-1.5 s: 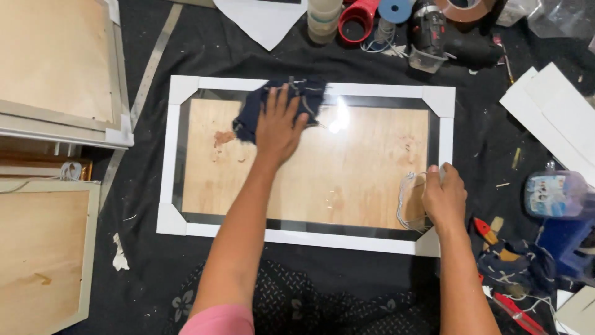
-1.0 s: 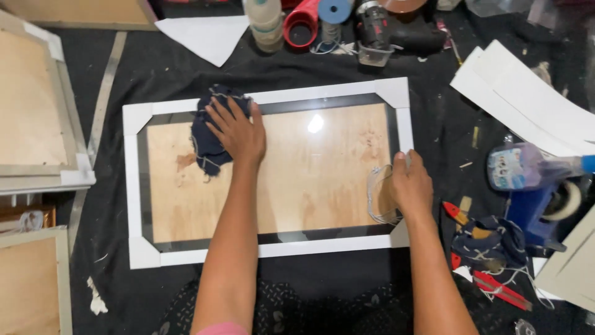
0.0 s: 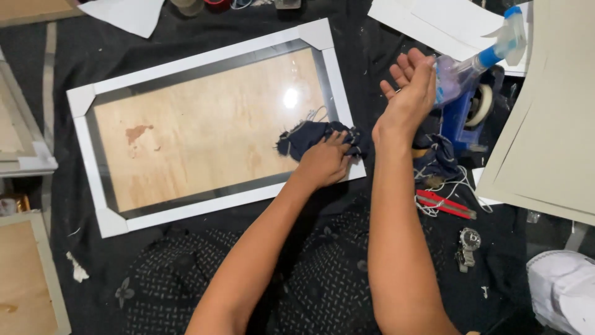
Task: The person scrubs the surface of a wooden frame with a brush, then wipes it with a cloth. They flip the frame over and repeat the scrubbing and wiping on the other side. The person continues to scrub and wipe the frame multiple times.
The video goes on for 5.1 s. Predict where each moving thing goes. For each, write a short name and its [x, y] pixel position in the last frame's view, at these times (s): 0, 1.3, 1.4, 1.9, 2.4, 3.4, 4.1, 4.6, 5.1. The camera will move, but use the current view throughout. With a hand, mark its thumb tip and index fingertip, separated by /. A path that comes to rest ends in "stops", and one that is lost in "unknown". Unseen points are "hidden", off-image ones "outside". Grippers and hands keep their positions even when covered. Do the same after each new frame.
dark navy cloth with white stitching: [317, 140] [217, 179] [226, 175] [137, 163] [117, 159] [209, 185] [404, 107] stops
paintbrush with red-tipped handle: [417, 153] [417, 153] [417, 153] [417, 153] [417, 153] [417, 153] [408, 142] [397, 146] [423, 131]
left hand: [349, 155]/[350, 143] [196, 154]/[192, 134] [172, 152]/[169, 135] [57, 188]/[63, 196] [76, 169]/[74, 180] [172, 141]/[153, 135] [264, 205]/[241, 162] [281, 212]/[264, 173] [267, 185]/[239, 155]
right hand: [432, 63]/[412, 50] [232, 174]/[236, 144] [218, 177]/[223, 148] [138, 169]/[125, 150] [127, 173]/[109, 153] [221, 196]/[197, 183] [399, 150]/[412, 139] [394, 152]/[408, 135] [420, 121]/[435, 123]

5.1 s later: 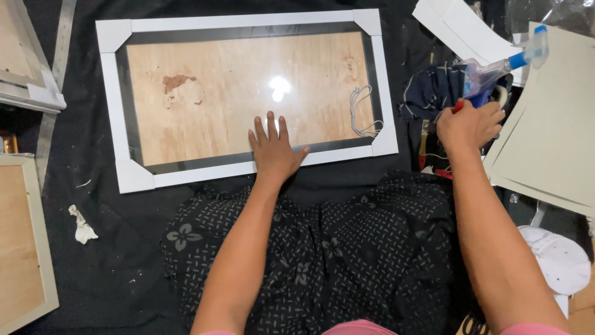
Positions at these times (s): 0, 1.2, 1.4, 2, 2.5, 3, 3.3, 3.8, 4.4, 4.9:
paintbrush with red-tipped handle: [452, 115] [283, 156] [207, 173] [79, 103] [69, 59] [94, 74] [168, 25] [355, 11] [382, 93] [358, 155]
left hand: [310, 150]/[282, 119] [155, 116]/[161, 110] [157, 110]/[167, 101] [207, 95]/[204, 84] [277, 105]/[271, 93] [270, 112]/[269, 105] [259, 105]/[256, 100] [267, 102]/[242, 87] [222, 87]/[221, 75] [266, 100]/[261, 93]
right hand: [451, 107]/[459, 111] [285, 150]/[290, 160] [220, 163]/[220, 164] [135, 97]/[137, 91] [97, 62]/[95, 62] [109, 57]/[115, 62] [182, 26]/[181, 24] [355, 15]/[357, 13] [378, 100]/[375, 95] [355, 163]/[355, 154]

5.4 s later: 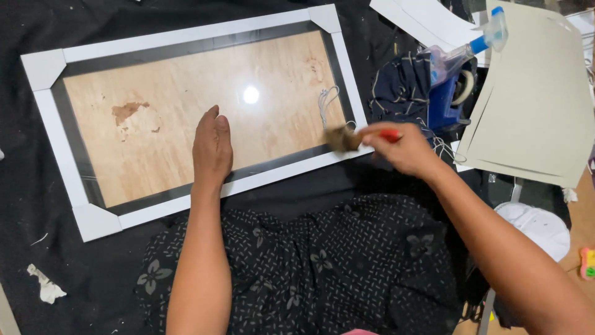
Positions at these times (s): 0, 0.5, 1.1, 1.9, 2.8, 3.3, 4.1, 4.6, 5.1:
paintbrush with red-tipped handle: [361, 138] [346, 107] [357, 6] [300, 5] [221, 150] [208, 40] [146, 196] [116, 44] [60, 152]
left hand: [221, 118]/[218, 110] [217, 114]/[213, 110] [222, 118]/[208, 109] [211, 112]/[202, 111] [309, 193]/[311, 184] [307, 186]/[304, 179] [307, 169]/[304, 163] [319, 160]/[314, 157] [298, 143]/[289, 131]
right hand: [369, 135]/[364, 126] [353, 104]/[350, 98] [353, 14]/[353, 9] [298, 23]/[292, 9] [231, 152]/[219, 145] [216, 52]/[205, 44] [156, 192]/[146, 184] [123, 62]/[123, 55] [63, 147]/[54, 146]

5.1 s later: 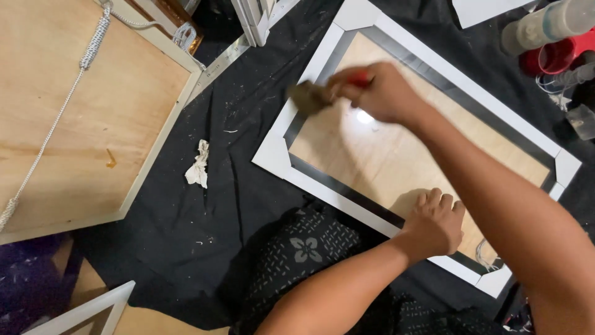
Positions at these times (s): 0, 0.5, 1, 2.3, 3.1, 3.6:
paintbrush with red-tipped handle: [330, 90] [420, 18] [381, 32] [373, 236] [316, 174] [411, 93]
left hand: [457, 232]/[453, 213] [458, 228]/[452, 209] [442, 214]/[447, 182] [349, 112]/[329, 80] [241, 93]/[216, 78] [337, 85]/[306, 67]
right hand: [339, 90]/[330, 81] [408, 27]/[399, 23] [395, 31]/[385, 30] [380, 241]/[373, 232] [319, 168]/[313, 168] [426, 95]/[419, 92]

